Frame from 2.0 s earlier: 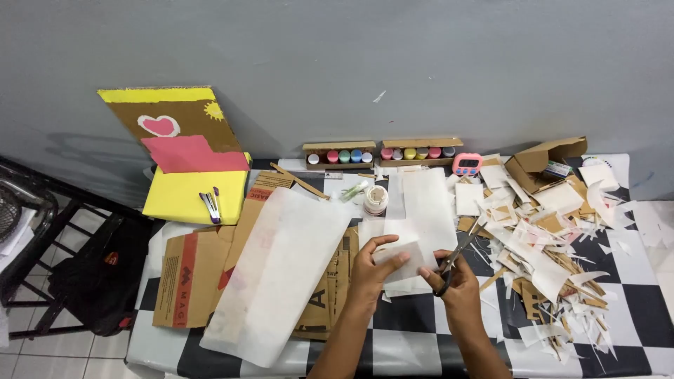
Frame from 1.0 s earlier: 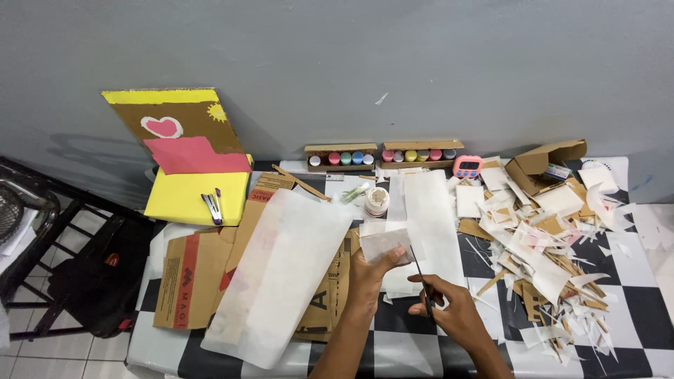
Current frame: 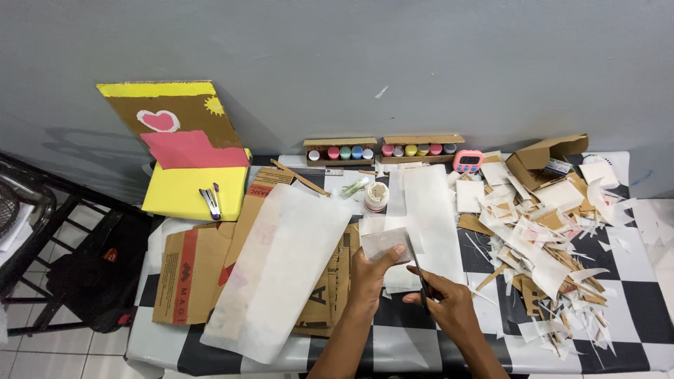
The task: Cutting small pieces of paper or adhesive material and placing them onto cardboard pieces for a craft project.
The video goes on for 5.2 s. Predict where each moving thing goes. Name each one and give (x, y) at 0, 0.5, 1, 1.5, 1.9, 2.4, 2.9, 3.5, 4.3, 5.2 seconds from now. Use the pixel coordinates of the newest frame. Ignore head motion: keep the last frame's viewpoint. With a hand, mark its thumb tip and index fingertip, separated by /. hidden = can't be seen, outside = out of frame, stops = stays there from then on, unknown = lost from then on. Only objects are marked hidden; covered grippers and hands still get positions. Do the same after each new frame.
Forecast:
black-handled scissors: (419, 275) (420, 273) (425, 273) (463, 265) (449, 269) (454, 273) (409, 274) (410, 275) (413, 276) (416, 272)
small paper-covered cardboard rectangle: (385, 246) (388, 247) (389, 248) (395, 247) (397, 249) (373, 234) (375, 234) (376, 235) (378, 237) (391, 239)
left hand: (403, 247)/(395, 233) (403, 248)/(397, 237) (400, 250)/(389, 235) (403, 255)/(403, 247) (402, 251)/(403, 245) (380, 240)/(379, 232) (386, 244)/(382, 234) (389, 246)/(382, 232) (390, 247)/(385, 233) (402, 248)/(398, 235)
right hand: (403, 301)/(410, 267) (402, 298)/(410, 264) (408, 289)/(412, 267) (434, 271)/(451, 244) (423, 275)/(428, 256) (432, 282)/(443, 249) (395, 304)/(401, 269) (395, 305)/(401, 270) (400, 301)/(404, 274) (399, 298)/(407, 268)

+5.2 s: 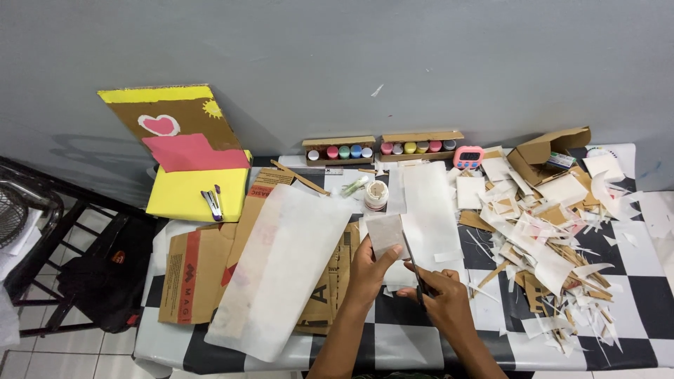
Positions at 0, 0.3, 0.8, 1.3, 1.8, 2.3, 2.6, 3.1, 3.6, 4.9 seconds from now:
black-handled scissors: (415, 270) (415, 272) (442, 259) (469, 246) (465, 244) (464, 245) (465, 246) (466, 246) (477, 244) hidden
small paper-covered cardboard rectangle: (388, 237) (387, 237) (373, 237) (374, 244) (366, 248) (371, 255) (371, 255) (371, 254) (370, 255) (393, 256)
white paper sheet with notched corner: (430, 220) (430, 220) (430, 220) (430, 220) (430, 220) (430, 220) (430, 220) (430, 220) (430, 220) (451, 229)
left hand: (399, 246)/(395, 233) (398, 245)/(394, 231) (382, 234)/(383, 231) (379, 242)/(377, 232) (377, 245)/(383, 243) (386, 253)/(388, 254) (388, 255)/(387, 255) (387, 254)/(390, 256) (381, 251)/(383, 251) (403, 259)/(399, 255)
right hand: (397, 296)/(406, 265) (397, 297)/(404, 267) (421, 272)/(441, 240) (458, 256)/(476, 246) (454, 257)/(470, 250) (460, 259)/(470, 245) (462, 261)/(471, 247) (465, 258)/(471, 249) (478, 258)/(482, 241) (504, 256)/(509, 257)

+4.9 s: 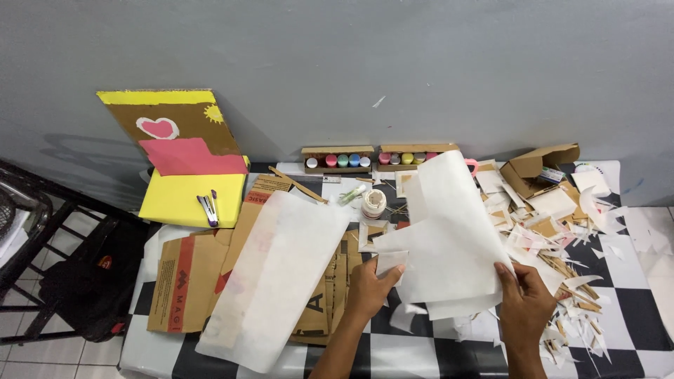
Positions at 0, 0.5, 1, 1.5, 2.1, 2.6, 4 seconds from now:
small paper-covered cardboard rectangle: (391, 264) (369, 259) (364, 256) (385, 266) (372, 252) (385, 213) (354, 269)
white paper sheet with notched corner: (448, 238) (439, 232) (447, 220) (451, 222) (496, 216) (473, 246) (433, 213)
small white glue jar: (374, 203) (374, 203) (374, 203) (374, 203) (374, 203) (360, 180) (347, 179)
left hand: (400, 267)/(396, 263) (381, 258)/(379, 259) (373, 257)/(370, 246) (399, 271)/(392, 255) (382, 256)/(377, 242) (394, 216)/(375, 194) (367, 267)/(367, 264)
right hand: (499, 266)/(503, 267) (476, 269)/(485, 257) (486, 266)/(492, 257) (488, 270)/(494, 260) (521, 266)/(531, 258) (507, 277)/(511, 271) (493, 257)/(473, 241)

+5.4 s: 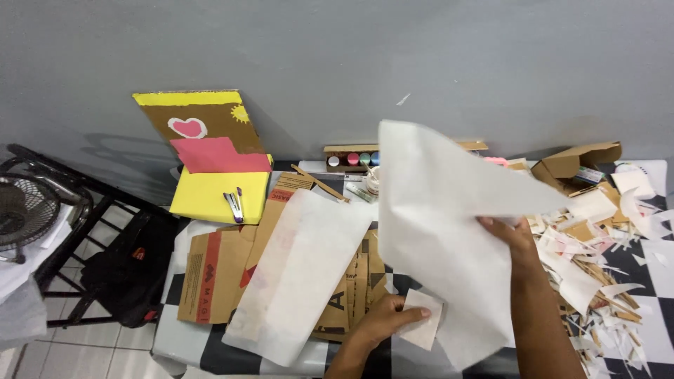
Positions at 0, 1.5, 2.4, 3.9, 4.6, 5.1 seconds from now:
small paper-covered cardboard rectangle: (421, 319) (465, 277) (452, 293) (446, 278) (448, 273) (431, 281)
white paper sheet with notched corner: (448, 226) (419, 216) (415, 222) stops
left hand: (430, 313)/(414, 322) (415, 295)/(428, 295) (386, 279)/(405, 261) (408, 256)/(416, 250) (372, 257)/(417, 246) (430, 286)/(432, 271)
right hand: (481, 220)/(478, 208) (474, 280)/(470, 276) (461, 284)/(463, 282) (453, 274)/(465, 261) (468, 274)/(471, 280) (448, 285)/(453, 261)

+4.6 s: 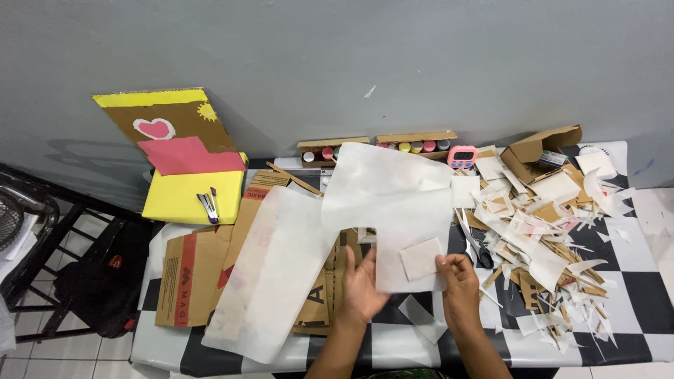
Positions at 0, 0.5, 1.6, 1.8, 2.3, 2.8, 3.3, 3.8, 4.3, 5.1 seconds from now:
small paper-covered cardboard rectangle: (421, 259) (405, 268) (402, 272) (402, 272) (401, 269) (402, 266) (397, 267) (387, 262) (384, 261) (379, 265)
left hand: (346, 248)/(390, 234) (403, 272)/(406, 258) (403, 276)/(395, 251) (404, 277)/(397, 253) (405, 273)/(395, 251) (405, 270)/(397, 247) (397, 265)/(389, 246) (386, 260)/(378, 243) (384, 259)/(377, 244) (377, 260)/(372, 246)
right hand: (440, 258)/(443, 264) (420, 270)/(425, 246) (414, 277)/(419, 265) (414, 276)/(418, 264) (415, 271)/(417, 260) (415, 269)/(419, 259) (410, 271)/(416, 260) (407, 269)/(409, 257) (406, 270)/(407, 259) (409, 273)/(407, 263)

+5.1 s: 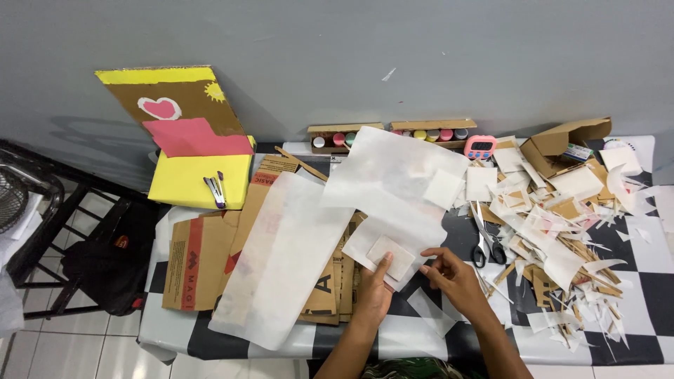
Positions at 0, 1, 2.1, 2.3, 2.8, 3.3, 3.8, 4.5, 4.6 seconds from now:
black-handled scissors: (484, 240) (483, 239) (474, 259) (467, 269) (462, 279) (458, 276) (449, 271) stops
small paper-covered cardboard rectangle: (391, 258) (383, 250) (377, 247) (377, 246) (376, 247) (373, 247) (378, 252) stops
left hand: (390, 253)/(384, 237) (381, 247)/(377, 231) (375, 243)/(366, 223) (376, 244)/(366, 224) (374, 245)/(365, 225) (371, 244)/(362, 223) (376, 249)/(364, 226) stops
right hand: (422, 267)/(420, 257) (477, 264)/(491, 249) (480, 264)/(473, 248) (465, 286)/(461, 261) (471, 302)/(453, 277) (461, 297)/(447, 270) (455, 290)/(440, 267) (452, 283)/(440, 266) (453, 282)/(440, 265)

